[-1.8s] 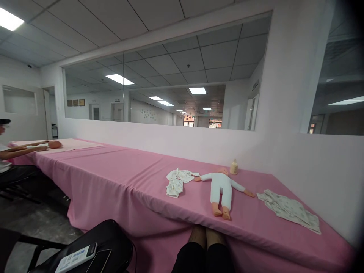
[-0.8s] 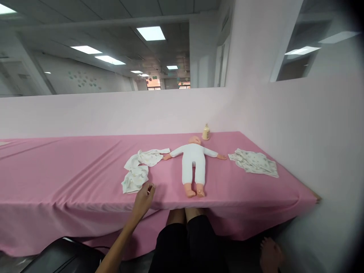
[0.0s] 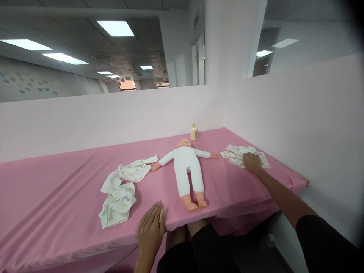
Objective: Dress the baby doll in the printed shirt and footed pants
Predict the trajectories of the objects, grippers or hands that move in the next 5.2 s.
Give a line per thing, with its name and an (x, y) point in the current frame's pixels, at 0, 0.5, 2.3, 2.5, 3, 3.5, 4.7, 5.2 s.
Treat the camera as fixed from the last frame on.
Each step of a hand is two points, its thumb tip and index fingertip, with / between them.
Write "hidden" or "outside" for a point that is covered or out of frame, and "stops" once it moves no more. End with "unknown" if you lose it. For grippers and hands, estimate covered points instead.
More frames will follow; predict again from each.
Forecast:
white printed baby shirt: (238, 158) (238, 158) hidden (237, 154) (241, 137) (209, 173) (203, 240) (197, 207)
white printed footed pants: (249, 155) (249, 143) (253, 150) stops
left hand: (161, 214)/(162, 203) (167, 213)/(170, 203) (208, 226)/(208, 218) (208, 228)/(207, 219) (218, 224)/(211, 201) (193, 204)/(193, 194) (200, 253)/(196, 202) (157, 233)/(170, 219)
right hand: (246, 159)/(244, 159) (255, 128)/(253, 130) unknown

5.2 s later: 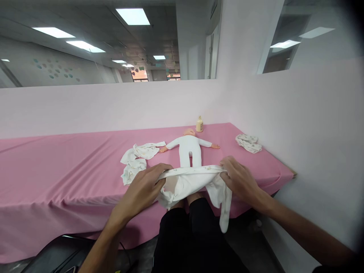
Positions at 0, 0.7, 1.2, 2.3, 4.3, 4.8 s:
white printed baby shirt: (195, 184) (191, 194) (189, 184) (178, 198) (174, 184) (179, 205)
left hand: (164, 177)/(173, 172) (162, 178)/(151, 187) (164, 173)/(165, 177) (171, 180)/(171, 189) unknown
right hand: (225, 171)/(222, 171) (229, 184)/(222, 185) (220, 170)/(215, 170) (179, 207)/(179, 189) (226, 177)/(225, 181) (218, 184)/(217, 184)

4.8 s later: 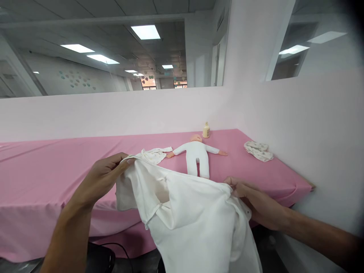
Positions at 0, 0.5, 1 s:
white printed baby shirt: (191, 216) (182, 190) (189, 191)
left hand: (134, 160)/(131, 170) (140, 158)/(138, 166) (141, 163)/(141, 170)
right hand: (231, 194)/(230, 195) (226, 178)/(222, 179) (229, 175)/(223, 173)

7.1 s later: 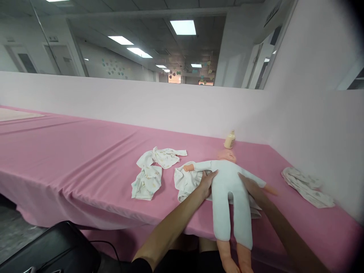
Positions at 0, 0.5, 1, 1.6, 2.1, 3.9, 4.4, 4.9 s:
baby doll with white cloth body: (229, 184) (231, 188) (231, 186) (230, 185) (232, 187) (222, 182) (216, 182) (216, 183)
white printed baby shirt: (192, 184) (200, 186) (198, 185) (205, 176) (203, 170) hidden (244, 183) (239, 188)
left hand: (217, 171)/(210, 168) (190, 168)/(190, 166) (184, 164)/(183, 164) (210, 154)/(208, 153) (212, 185)/(213, 170) (253, 173)/(248, 168) (243, 172)/(239, 167) (245, 171)/(238, 167)
right hand: (241, 175)/(241, 182) (200, 171)/(197, 161) (198, 168)/(199, 164) (200, 169)/(199, 165) (213, 159)/(211, 158) unknown

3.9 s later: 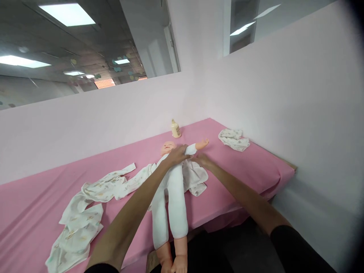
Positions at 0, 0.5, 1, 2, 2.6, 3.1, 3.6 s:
baby doll with white cloth body: (171, 180) (165, 184) stops
left hand: (192, 155)/(188, 152) (183, 160)/(180, 157) (183, 159)/(178, 157) (183, 161)/(181, 158) (196, 155)/(192, 154) (194, 158)/(189, 160) (193, 157)/(188, 160)

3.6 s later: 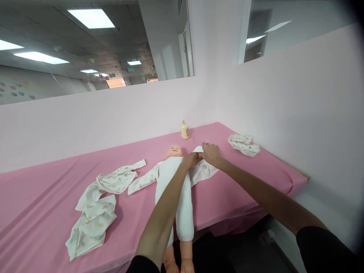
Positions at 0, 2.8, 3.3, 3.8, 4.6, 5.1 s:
baby doll with white cloth body: (173, 182) (182, 183) stops
white printed baby shirt: (200, 170) (192, 181) (192, 177) (182, 175) (178, 176) (180, 178)
left hand: (204, 158)/(198, 160) (155, 178)/(155, 174) (157, 163)/(159, 163) (176, 162)/(175, 161) (173, 168)/(166, 169) (167, 163)/(168, 163)

